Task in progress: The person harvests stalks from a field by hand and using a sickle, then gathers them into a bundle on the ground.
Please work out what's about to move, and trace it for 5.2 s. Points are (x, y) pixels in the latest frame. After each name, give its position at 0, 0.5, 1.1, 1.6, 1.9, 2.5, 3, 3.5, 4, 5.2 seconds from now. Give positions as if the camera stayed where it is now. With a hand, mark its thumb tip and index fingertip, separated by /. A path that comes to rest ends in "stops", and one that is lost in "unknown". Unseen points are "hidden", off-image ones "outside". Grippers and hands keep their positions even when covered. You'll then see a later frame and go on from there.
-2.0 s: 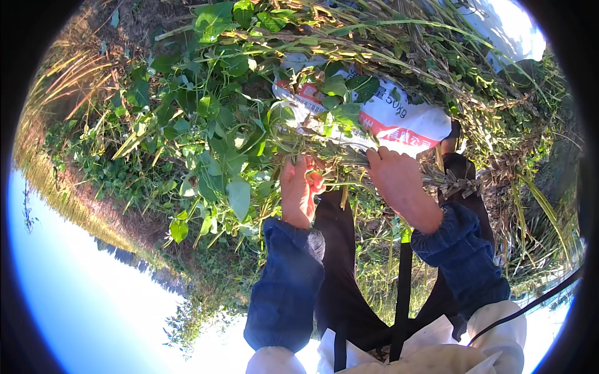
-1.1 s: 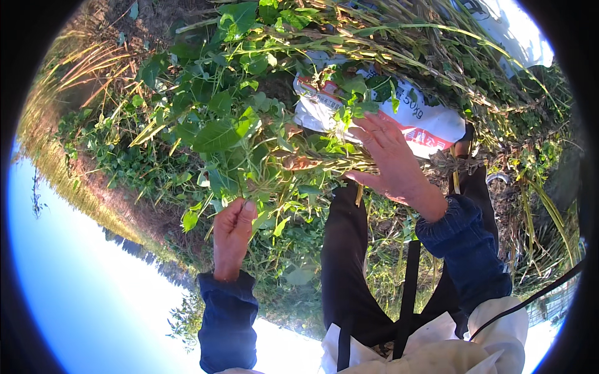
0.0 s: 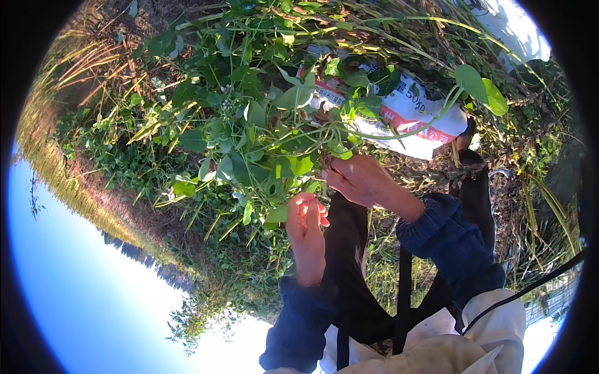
tangle of leafy green vines: (257, 136) (265, 143) (270, 144) (265, 140) (257, 147) (256, 160) (266, 134) (262, 131) (253, 131) (194, 220)
sesame stalk with brown pods: (384, 173) (396, 175) (395, 171) (388, 166) (381, 174) (378, 190) (392, 192) (405, 216) (416, 233) (417, 18)
left hand: (316, 206)/(314, 192) (313, 176)/(334, 143) (331, 171)/(334, 157) (298, 184)/(300, 173) (273, 201)/(279, 207) (234, 206)/(235, 218) (289, 182)/(282, 171) (283, 172)/(256, 144) (236, 136)/(239, 147) (172, 283)/(175, 281)
right hand: (326, 176)/(338, 175) (340, 178)/(329, 177) (352, 164)/(350, 173) (329, 164)/(343, 179) (328, 177)/(343, 175) (323, 215)/(339, 206) (337, 204)/(351, 202) (335, 244)/(347, 236) (338, 270)/(347, 258) outside

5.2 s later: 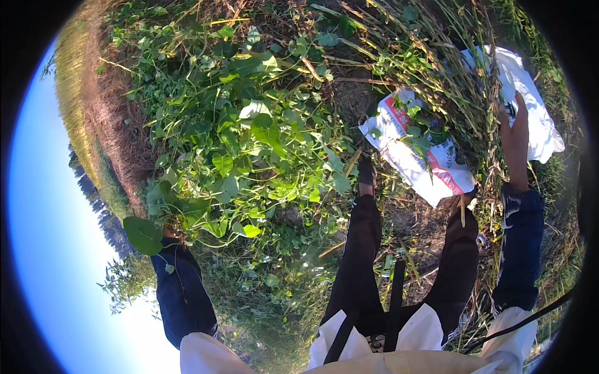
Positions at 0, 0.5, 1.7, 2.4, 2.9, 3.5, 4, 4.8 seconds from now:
tangle of leafy green vines: (220, 164) (182, 224) (76, 203) (172, 311) outside hidden hidden (138, 361)
left hand: (158, 216)/(162, 215) (150, 252)/(153, 247) unknown
right hand: (504, 105)/(516, 92) (299, 212)/(302, 196) (127, 234)/(55, 215) outside/(161, 343) unknown

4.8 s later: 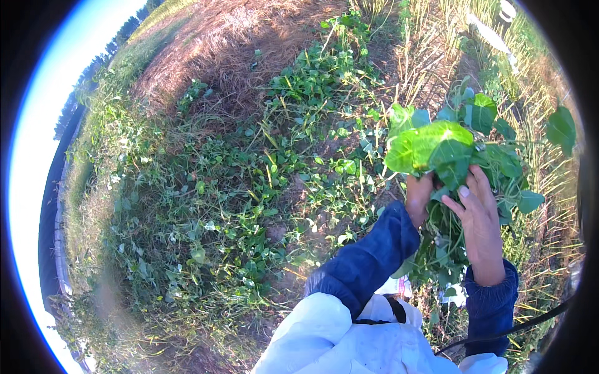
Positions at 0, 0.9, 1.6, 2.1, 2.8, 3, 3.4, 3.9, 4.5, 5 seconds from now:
handful of green and brown sesame stalks: hidden (432, 294) (432, 294) (431, 301) (432, 306) (439, 306) (467, 322) (523, 324) (462, 245) (470, 248)
left hand: (435, 170)/(432, 166) (327, 177)/(327, 173) (446, 270)/(450, 270) (439, 279)/(443, 274) (431, 303)/(433, 302) (447, 286)/(449, 286) (462, 305)/(465, 303) (490, 336)/(497, 330) (377, 255)/(376, 258) (397, 253)/(396, 256)
right hand: (470, 189)/(466, 166) (423, 312)/(422, 310) (426, 322)/(423, 321) (424, 308)/(419, 306) (430, 308)/(427, 304) (435, 315)/(432, 313) (466, 351)/(464, 351) (544, 313)/(541, 315) (453, 252)/(455, 255) (455, 263)/(456, 264)

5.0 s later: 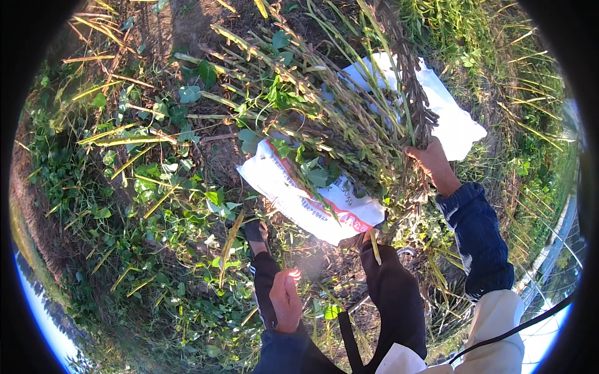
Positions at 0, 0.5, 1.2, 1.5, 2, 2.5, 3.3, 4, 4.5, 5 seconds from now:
handful of green and brown sesame stalks: (412, 108) (286, 171) (327, 149) (322, 146) (322, 146) (322, 146) (322, 146) (322, 146) (322, 146) hidden
single dry sesame stalk: hidden hidden (359, 142) (399, 148) (469, 194) hidden (273, 150) hidden hidden hidden
left hand: (289, 278)/(295, 273) (327, 243)/(331, 235) (357, 144)/(366, 138) (395, 154)/(406, 151) unknown
right hand: (406, 150)/(408, 147) (354, 225)/(363, 199) (345, 210)/(359, 188) (415, 201)/(394, 194) (444, 252)/(478, 216) (562, 171)/(545, 163) (315, 179)/(313, 182) (473, 193)/(467, 182) (402, 330)/(406, 317) (361, 302)/(362, 287)

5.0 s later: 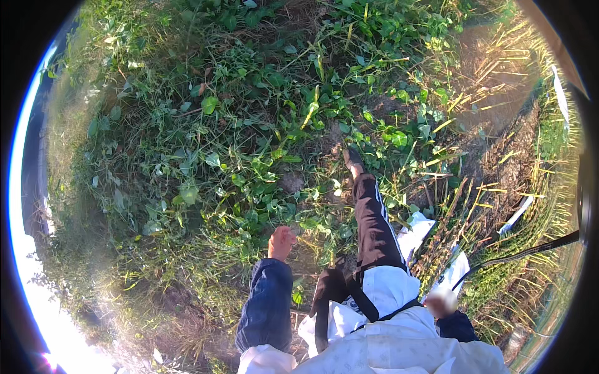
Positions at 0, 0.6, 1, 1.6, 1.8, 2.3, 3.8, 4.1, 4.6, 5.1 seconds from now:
vine-wrapped green stalk: hidden hidden (294, 146) (282, 109) (249, 76) outside outside outside outside outside
left hand: (290, 234)/(290, 230) (289, 147)/(285, 142) (293, 152)/(286, 149) (238, 173)/(229, 162) (216, 151)/(210, 143) (228, 94)/(236, 88) unknown
right hand: (430, 295)/(429, 292) (445, 227)/(443, 233) (433, 214)/(432, 221) (390, 106)/(390, 101) (342, 51)/(347, 34) outside outside outside outside outside

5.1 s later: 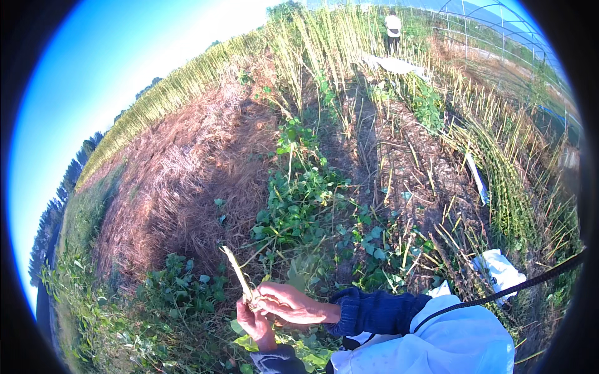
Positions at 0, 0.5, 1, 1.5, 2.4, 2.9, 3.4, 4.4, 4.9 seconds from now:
vine-wrapped green stalk: (251, 295) (259, 324) (249, 323) (233, 313) (258, 275) (260, 274) (256, 274) (301, 286) (283, 300)
left hand: (248, 303)/(252, 296) (284, 304)/(286, 302) (258, 315)/(249, 309) (236, 299)/(236, 298) (276, 299)/(272, 299) (267, 298)/(257, 298) (266, 300)/(260, 293) (305, 302)/(301, 301) (285, 314)/(275, 311)
right hand: (261, 300)/(255, 299) (225, 302)/(211, 289) (267, 234)/(273, 244) (293, 279)/(282, 273) (263, 251)/(259, 253) (277, 270)/(264, 243) (287, 270)/(273, 242) (263, 249)/(259, 249) (276, 248)/(249, 248)

